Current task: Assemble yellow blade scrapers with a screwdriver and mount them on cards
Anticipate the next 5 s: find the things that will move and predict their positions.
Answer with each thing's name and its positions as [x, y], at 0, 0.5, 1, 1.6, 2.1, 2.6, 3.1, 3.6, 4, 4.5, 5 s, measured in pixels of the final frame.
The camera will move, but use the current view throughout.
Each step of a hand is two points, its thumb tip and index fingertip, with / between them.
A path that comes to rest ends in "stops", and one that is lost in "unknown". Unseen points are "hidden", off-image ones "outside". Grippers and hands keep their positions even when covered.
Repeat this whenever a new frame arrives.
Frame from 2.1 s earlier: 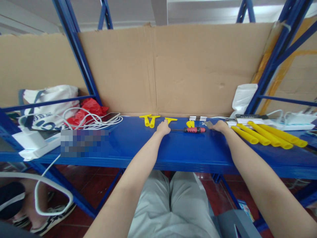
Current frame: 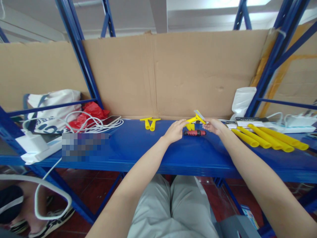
yellow T-shaped scraper handle: [190, 121] [177, 128] [175, 129] stops
metal scraper blade: [200, 115] [187, 120] [186, 121] [187, 122] [189, 125] stops
yellow blade clamp plate: [193, 127] [193, 127] [193, 127] [193, 127] [193, 127] [193, 127] [193, 127] [195, 125] [197, 124] [205, 122] [201, 122]
right hand: [203, 120]/[203, 120] [191, 125]/[191, 126] [187, 126]/[192, 127] [186, 126]/[192, 126] [193, 122]/[195, 124] [198, 127]/[198, 127] [193, 127]/[192, 127] [196, 128]/[195, 131] [201, 124]/[199, 125] [207, 117]/[203, 119] [201, 123]/[201, 121]

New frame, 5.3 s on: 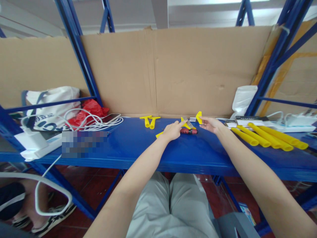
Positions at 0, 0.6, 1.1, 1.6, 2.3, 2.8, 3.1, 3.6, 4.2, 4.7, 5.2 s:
yellow blade clamp plate: [199, 118] [188, 121] [188, 122] [189, 124] [188, 123] [189, 124] [189, 125] [189, 126] [191, 127] stops
left hand: [180, 128]/[186, 120] [181, 130]/[186, 117] [182, 130]/[186, 117] [181, 130]/[186, 123] [181, 129]/[184, 125] [181, 130]/[186, 126] [182, 130]/[186, 126] [181, 130]/[186, 126] [181, 131]/[187, 129] stops
right hand: [199, 118]/[199, 118] [187, 120]/[189, 123] [186, 120]/[189, 124] [185, 122]/[191, 124] [207, 126]/[203, 125] [205, 127]/[201, 124] [204, 127]/[200, 127] [203, 127]/[201, 128] [196, 121]/[195, 123] [190, 121]/[191, 124] [191, 120]/[191, 117]

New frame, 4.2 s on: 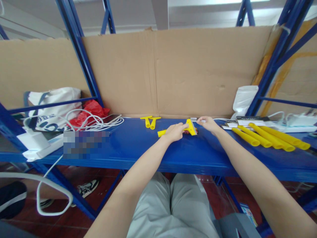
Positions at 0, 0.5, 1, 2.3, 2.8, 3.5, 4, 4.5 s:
yellow T-shaped scraper handle: [176, 130] [178, 131] [178, 130] [174, 131] [180, 116] [172, 136] stops
yellow blade clamp plate: [191, 127] [193, 128] [193, 127] [188, 124] [184, 112] [179, 121] [180, 121] [182, 121]
left hand: [182, 131]/[187, 129] [184, 131]/[190, 130] [183, 130]/[189, 128] [180, 128]/[184, 120] [179, 120]/[182, 110] [180, 127]/[180, 125] [180, 128]/[181, 126] [182, 129]/[183, 127]
right hand: [196, 122]/[196, 123] [191, 122]/[191, 124] [191, 120]/[192, 118] [204, 120]/[201, 120] [209, 128]/[205, 128] [209, 127]/[207, 129] [197, 122]/[194, 124] [189, 125]/[188, 127]

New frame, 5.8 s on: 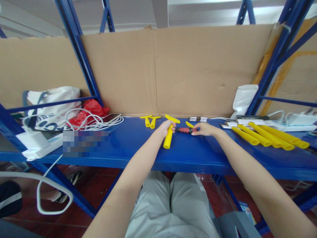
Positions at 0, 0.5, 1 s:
red and black screwdriver: [185, 130] [194, 118] [196, 115]
right hand: [191, 134]/[193, 133] [198, 110]/[202, 112] [206, 104]/[207, 108]

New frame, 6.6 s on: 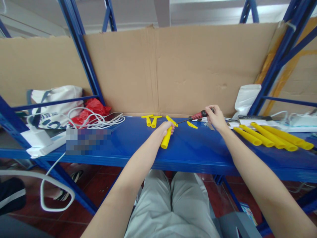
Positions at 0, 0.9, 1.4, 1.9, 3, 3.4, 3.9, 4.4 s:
right hand: [204, 107]/[207, 108] [210, 103]/[210, 108] stops

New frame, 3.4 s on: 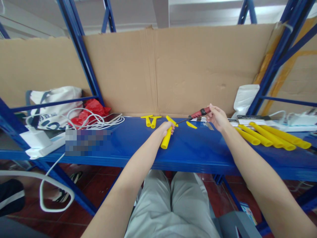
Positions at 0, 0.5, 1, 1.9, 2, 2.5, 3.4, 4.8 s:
red and black screwdriver: [196, 114] [195, 114] [196, 115] [195, 115] [195, 115] [195, 115] [198, 118] [192, 126]
right hand: [208, 103]/[210, 109] [207, 105]/[209, 108] [208, 103]/[209, 110] [206, 104]/[211, 111] [206, 104]/[210, 111] [204, 106]/[208, 110] [207, 109]/[210, 114] [204, 128]/[205, 128]

